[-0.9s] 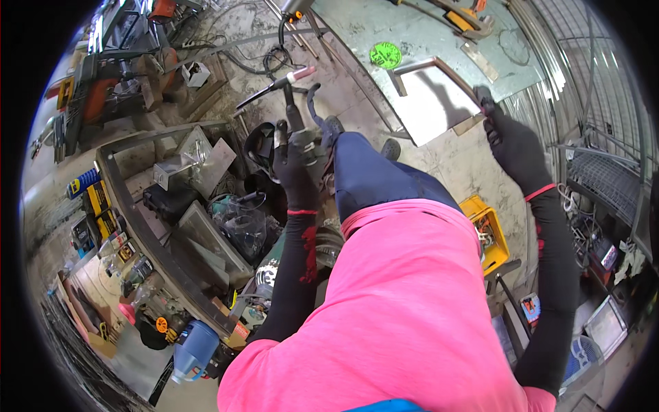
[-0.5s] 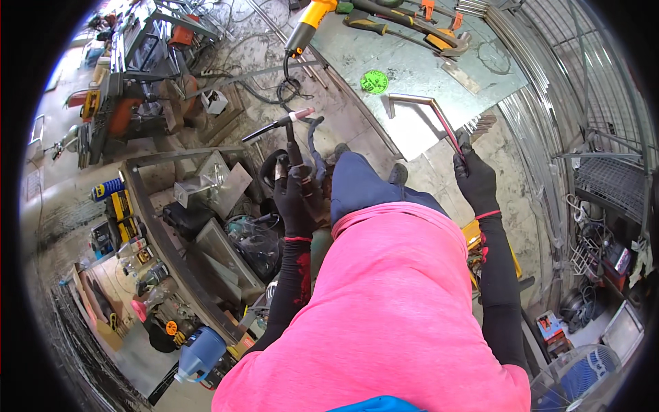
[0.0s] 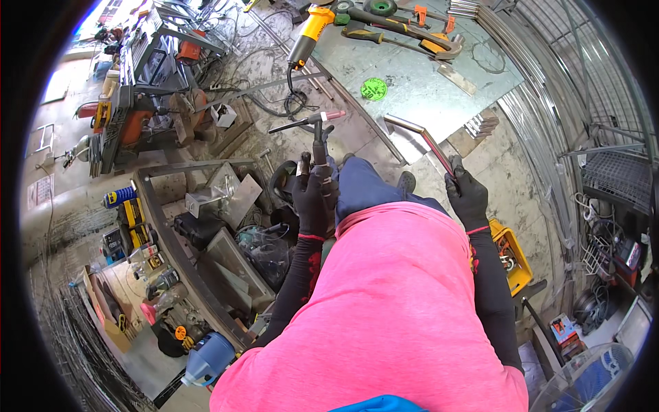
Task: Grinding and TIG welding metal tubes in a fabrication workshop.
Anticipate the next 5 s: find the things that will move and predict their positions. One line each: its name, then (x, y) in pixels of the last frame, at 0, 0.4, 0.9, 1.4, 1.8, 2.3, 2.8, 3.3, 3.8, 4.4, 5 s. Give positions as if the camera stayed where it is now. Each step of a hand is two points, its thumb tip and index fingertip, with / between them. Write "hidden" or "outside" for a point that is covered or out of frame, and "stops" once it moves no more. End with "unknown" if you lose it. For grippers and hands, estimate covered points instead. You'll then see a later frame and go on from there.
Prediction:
angled welded steel tube: (437, 151) (434, 158) (447, 143) (422, 168) (424, 162) (383, 76) (384, 94) (386, 105) (385, 109) (384, 114) (385, 94)
left hand: (318, 168)/(308, 153) (319, 172)/(309, 158) (319, 177)/(318, 166) (320, 179)/(312, 164) (321, 178)/(320, 167) (320, 157)/(320, 147) (359, 127)/(360, 127) (359, 100)/(360, 99) (334, 66)/(332, 66) (356, 108)/(354, 106) (301, 105)/(297, 93)
right hand: (450, 179)/(455, 157) (449, 181)/(451, 165) (459, 171)/(467, 160) (449, 181)/(452, 178) (447, 176)/(449, 166) (408, 103)/(414, 91) (411, 107)/(415, 101) (410, 110)/(416, 104) (407, 110)/(418, 106) (403, 117)/(419, 111) (409, 114)/(414, 103)

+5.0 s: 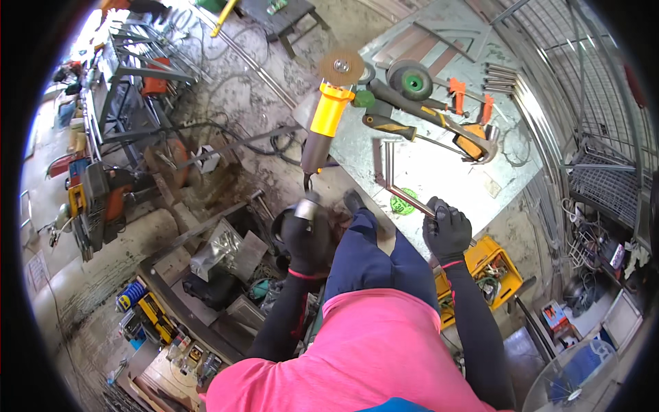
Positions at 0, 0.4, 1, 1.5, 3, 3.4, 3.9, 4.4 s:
angled welded steel tube: (412, 201) (422, 211) (452, 207) (464, 211) (464, 211) (464, 211) (463, 211) (457, 216)
yellow angle grinder: (327, 116) (324, 106) (315, 158) (310, 235) (336, 235) (321, 244) (300, 241) (299, 244)
left hand: (322, 215)/(315, 201) (333, 132)/(304, 115) (316, 171)/(316, 168) (314, 253)/(315, 238) (342, 261)/(335, 244) (331, 253)/(326, 241) (313, 256)/(311, 241) (311, 259)/(309, 240)
right hand: (432, 214)/(439, 204) (441, 216)/(442, 207) (467, 195)/(463, 184) (327, 243)/(323, 235) (316, 247)/(318, 231) (331, 264)/(330, 243) (453, 200)/(460, 193) (466, 208)/(488, 196)

